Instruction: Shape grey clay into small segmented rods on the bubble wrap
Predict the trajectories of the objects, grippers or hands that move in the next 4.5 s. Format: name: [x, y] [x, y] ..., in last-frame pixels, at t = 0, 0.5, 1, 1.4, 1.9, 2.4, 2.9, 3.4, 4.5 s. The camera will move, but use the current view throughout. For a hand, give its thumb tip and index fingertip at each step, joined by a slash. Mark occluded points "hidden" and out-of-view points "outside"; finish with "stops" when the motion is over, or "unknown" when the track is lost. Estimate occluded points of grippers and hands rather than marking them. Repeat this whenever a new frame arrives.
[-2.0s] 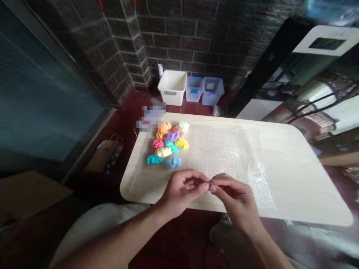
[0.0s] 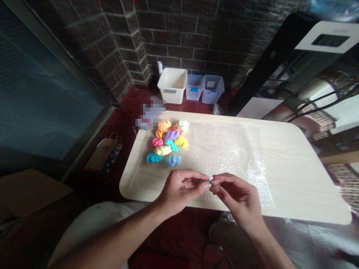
right hand: [213, 188]/[213, 180] [214, 188]/[213, 184] [212, 190]/[212, 182] [212, 189]/[212, 185] [212, 188]/[212, 185] [210, 189]/[209, 186] stops

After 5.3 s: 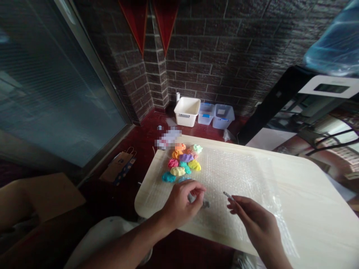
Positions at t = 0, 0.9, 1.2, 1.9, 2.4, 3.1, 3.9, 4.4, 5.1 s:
first segmented grey clay rod: [229, 197] [225, 190] [218, 199] stops
grey clay lump: [205, 204] [208, 197] [210, 196] [212, 203] [211, 205] [212, 204] [208, 208] [206, 206] [205, 206]
left hand: [204, 195]/[206, 195] [208, 205]/[213, 198] [210, 203]/[213, 196] [213, 210]/[216, 202] [215, 211]/[221, 200] [212, 210]/[220, 201] [216, 214]/[221, 210] [211, 209]/[215, 211] [214, 208]/[212, 217]
right hand: [232, 203]/[230, 201] [229, 191]/[226, 191] [227, 198]/[223, 196] [218, 207]/[213, 207] [217, 207]/[213, 210] [218, 206]/[215, 211] [215, 207]/[218, 218] [213, 210]/[211, 212] [215, 216]/[214, 216]

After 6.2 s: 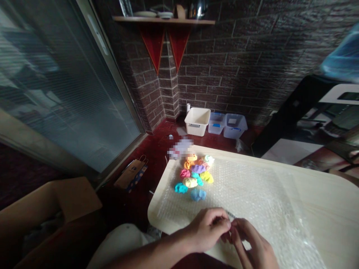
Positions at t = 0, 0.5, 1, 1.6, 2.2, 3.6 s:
left hand: [233, 226]/[229, 233] [224, 216]/[222, 225] [224, 216]/[232, 219] [224, 220]/[232, 221] [224, 226]/[227, 220] [244, 224]/[245, 226]
right hand: [233, 233]/[232, 236] [238, 226]/[237, 228] [244, 224]/[240, 218] [252, 219]/[246, 230] [266, 224]/[258, 225] [287, 232]/[277, 235]

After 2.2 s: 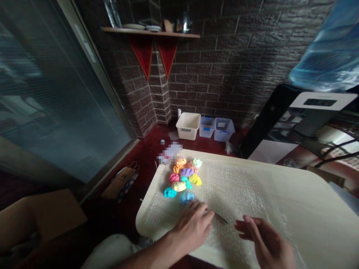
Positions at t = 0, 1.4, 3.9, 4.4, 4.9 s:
left hand: [211, 226]/[213, 221] [229, 222]/[229, 225] [228, 225]/[228, 221] [227, 223]/[226, 221] [228, 226]/[227, 222]
right hand: [246, 220]/[241, 222] [262, 225]/[256, 229] [240, 231]/[240, 235] [249, 237]/[244, 233] [248, 231]/[241, 228]

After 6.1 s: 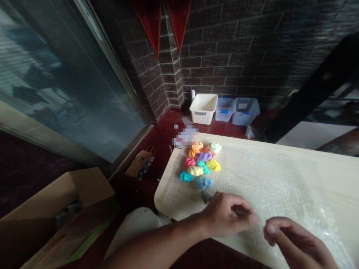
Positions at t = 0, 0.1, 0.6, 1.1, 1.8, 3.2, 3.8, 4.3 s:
second segmented grey clay rod: [246, 213] [246, 214] [249, 213] [249, 211] [252, 219] [253, 220] [254, 221] [256, 224]
left hand: [260, 221]/[257, 220] [259, 221]/[258, 220] [259, 220]/[257, 217] [259, 218]/[256, 215] [264, 228]/[263, 223] [262, 230]/[264, 227] [264, 231]/[263, 225] [269, 237]/[263, 224]

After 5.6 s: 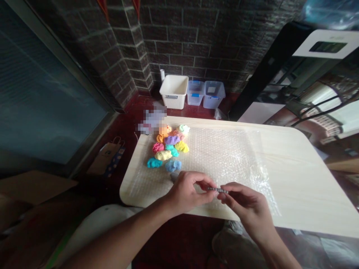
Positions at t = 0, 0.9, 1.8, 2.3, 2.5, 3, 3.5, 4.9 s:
grey clay lump: [174, 176] [174, 176] [174, 176] [174, 176] [174, 176] [174, 176] [174, 176] [199, 185]
second segmented grey clay rod: [218, 190] [204, 186] [202, 186] [204, 187] [204, 187] [204, 186] [215, 177] hidden
left hand: [216, 194]/[217, 190] [208, 190]/[209, 184] [209, 192]/[209, 188] [212, 192]/[212, 187] [211, 192]/[211, 189] [210, 190]/[211, 188] [194, 172]/[197, 171] [203, 189]/[207, 185]

